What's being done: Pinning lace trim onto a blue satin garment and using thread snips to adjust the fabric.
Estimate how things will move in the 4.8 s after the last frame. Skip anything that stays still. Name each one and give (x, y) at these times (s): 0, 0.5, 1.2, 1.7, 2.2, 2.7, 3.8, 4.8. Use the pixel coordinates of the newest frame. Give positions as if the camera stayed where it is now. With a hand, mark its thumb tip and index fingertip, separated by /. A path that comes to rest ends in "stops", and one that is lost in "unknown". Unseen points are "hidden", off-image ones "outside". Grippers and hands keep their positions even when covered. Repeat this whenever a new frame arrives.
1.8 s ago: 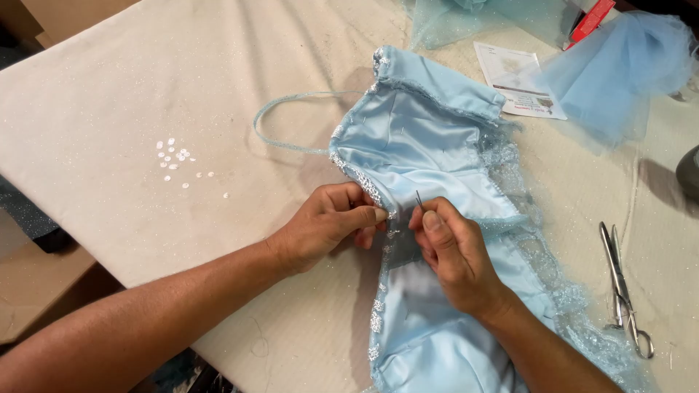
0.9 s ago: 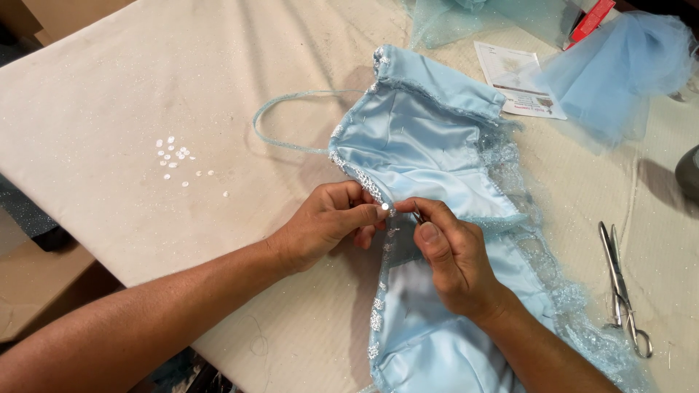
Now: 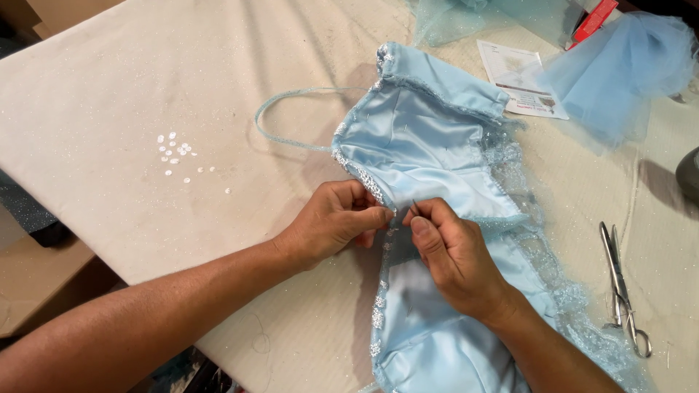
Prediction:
small black thread snips: (417, 213) (403, 222) (444, 236) (443, 235) (438, 222) (440, 227) (447, 241) (448, 233)
right hand: (420, 218)/(404, 227) (405, 226)/(405, 238) (408, 223)/(407, 212) (406, 222)/(406, 217) (408, 216)/(401, 220) (406, 219)/(406, 223) (400, 227)/(405, 216) (412, 225)/(411, 220)

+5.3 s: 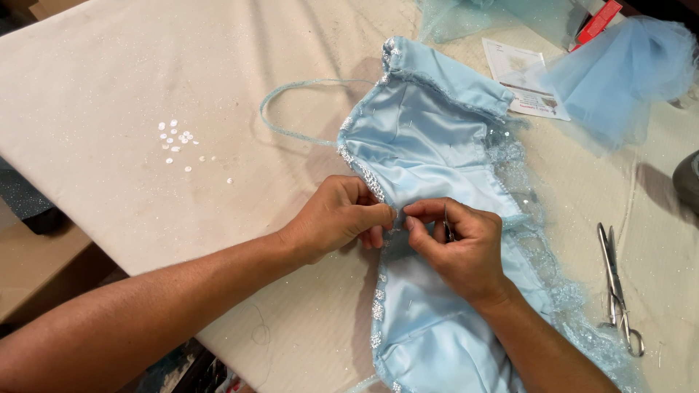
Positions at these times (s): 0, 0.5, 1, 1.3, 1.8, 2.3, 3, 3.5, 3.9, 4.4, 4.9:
small black thread snips: (449, 228) (445, 219) (444, 212) (445, 211) (445, 213) (444, 213) (410, 220) stops
right hand: (412, 219)/(411, 215) (408, 217)/(408, 216) (407, 211)/(411, 216) (406, 213)/(411, 218) (407, 210)/(409, 216) (410, 208)/(408, 214) (407, 230)/(410, 242) (408, 229)/(413, 243) (407, 229)/(420, 247) (404, 228)/(417, 245) (414, 220)/(412, 242)

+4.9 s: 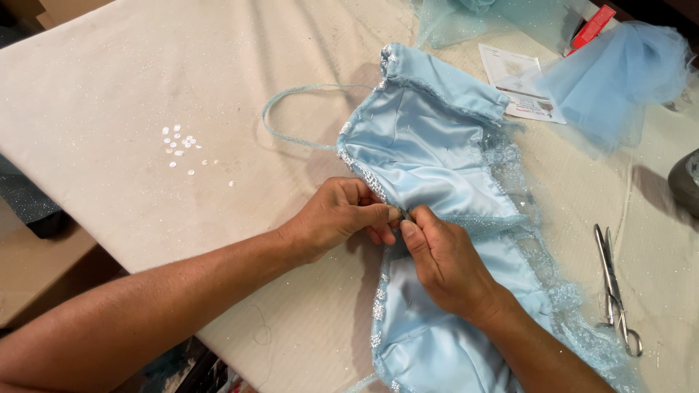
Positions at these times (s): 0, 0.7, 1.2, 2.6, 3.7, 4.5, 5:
small black thread snips: (406, 216) (441, 202) (447, 201) (414, 224) (407, 214) (434, 209) (445, 216)
left hand: (395, 214)/(389, 216) (399, 212)/(381, 222) (386, 210)/(377, 223) (378, 202)/(367, 213) (379, 200)/(367, 210) (381, 208)/(373, 215) (372, 214)/(360, 209)
right hand: (411, 221)/(411, 243) (440, 211)/(423, 224) (447, 211)/(426, 221) (380, 212)/(405, 216) (379, 211)/(401, 214) (386, 223)/(421, 204) (409, 219)/(420, 207)

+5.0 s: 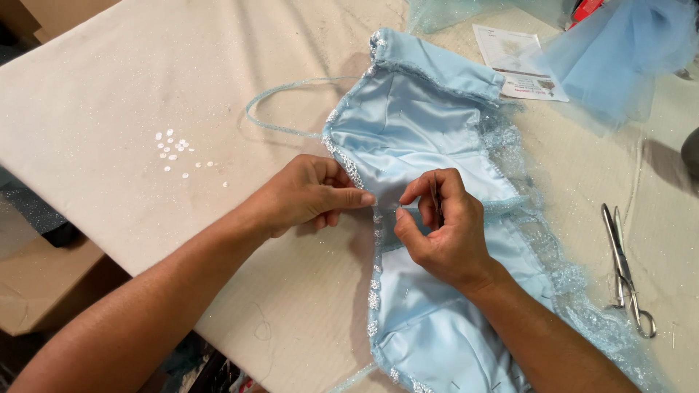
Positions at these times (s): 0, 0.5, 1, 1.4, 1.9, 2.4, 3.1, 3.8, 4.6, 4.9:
small black thread snips: (438, 204) (439, 202) (443, 202) (438, 190) (439, 180) (428, 192) (403, 191) (382, 200) stops
left hand: (364, 206)/(352, 202) (360, 189)/(354, 195) (357, 187)/(354, 191) (363, 219)/(351, 198) (365, 199)/(361, 198) (361, 195)/(361, 196) (366, 200)/(365, 192) (360, 190)/(360, 191) (363, 194)/(359, 193) (361, 196)/(358, 196)
right hand: (402, 209)/(411, 197) (405, 204)/(410, 198) (426, 193)/(420, 191) (432, 195)/(416, 196) (446, 188)/(419, 194) (420, 199)/(417, 203) (398, 197)/(406, 208) (376, 208)/(393, 217) stops

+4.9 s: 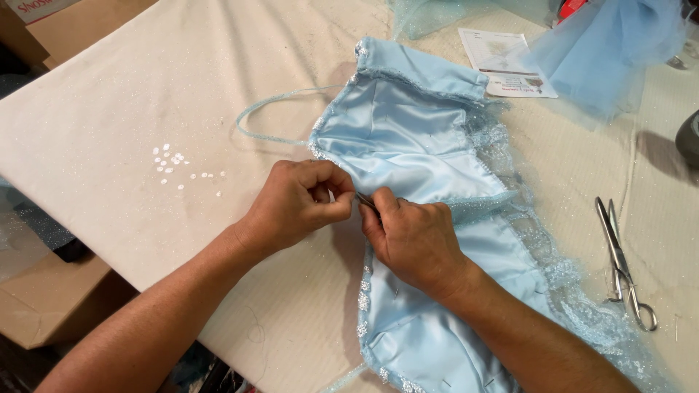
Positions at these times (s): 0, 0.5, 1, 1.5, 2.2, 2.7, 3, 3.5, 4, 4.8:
light blue satin bodice with lace trim: (449, 191) (448, 193) (448, 192) (448, 193) (429, 230) (429, 230) (429, 230) (452, 241) (453, 247) (485, 298)
small black thread snips: (367, 202) (365, 202) (365, 202) (365, 203) (375, 212) (424, 182) (477, 253) (596, 255) (598, 306) (486, 260)
left hand: (349, 200)/(346, 199) (352, 204)/(348, 204) (351, 202)/(347, 203) (350, 202)/(347, 201) (172, 153)/(166, 157) (187, 150)/(184, 135) (296, 165)/(294, 194) (334, 157)/(320, 187) (333, 178)/(329, 191) (372, 228)/(370, 236)
right hand: (362, 210)/(382, 217) (356, 211)/(380, 218) (355, 212)/(380, 219) (355, 213)/(380, 220) (358, 216)/(385, 219) (398, 187)/(423, 199) (437, 288)/(455, 277) (553, 265)/(585, 255) (550, 332)/(593, 334) (588, 283)/(594, 252)

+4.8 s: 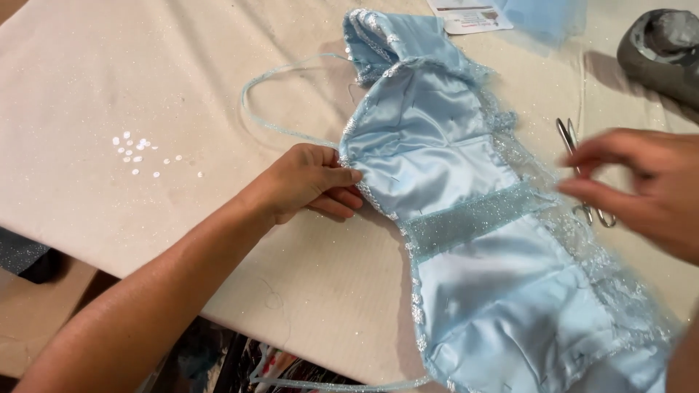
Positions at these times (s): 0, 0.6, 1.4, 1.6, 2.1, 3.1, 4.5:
light blue satin bodice with lace trim: (475, 218) (449, 213) (457, 184) (459, 200) (465, 222) stops
small black thread snips: (471, 185) (387, 166) (409, 251) (424, 212) (421, 182) stops
left hand: (362, 174)/(361, 183) (354, 167)/(348, 174) (354, 184)/(358, 178) (350, 191)/(355, 183) (358, 177)/(352, 189) (352, 180)/(352, 190) (341, 151)/(326, 156)
right hand: (561, 185)/(563, 158) (372, 182)/(372, 183) (413, 279)/(423, 267) (423, 252)/(435, 234) (415, 217)/(436, 206) (411, 218)/(436, 204) (407, 217)/(431, 203)

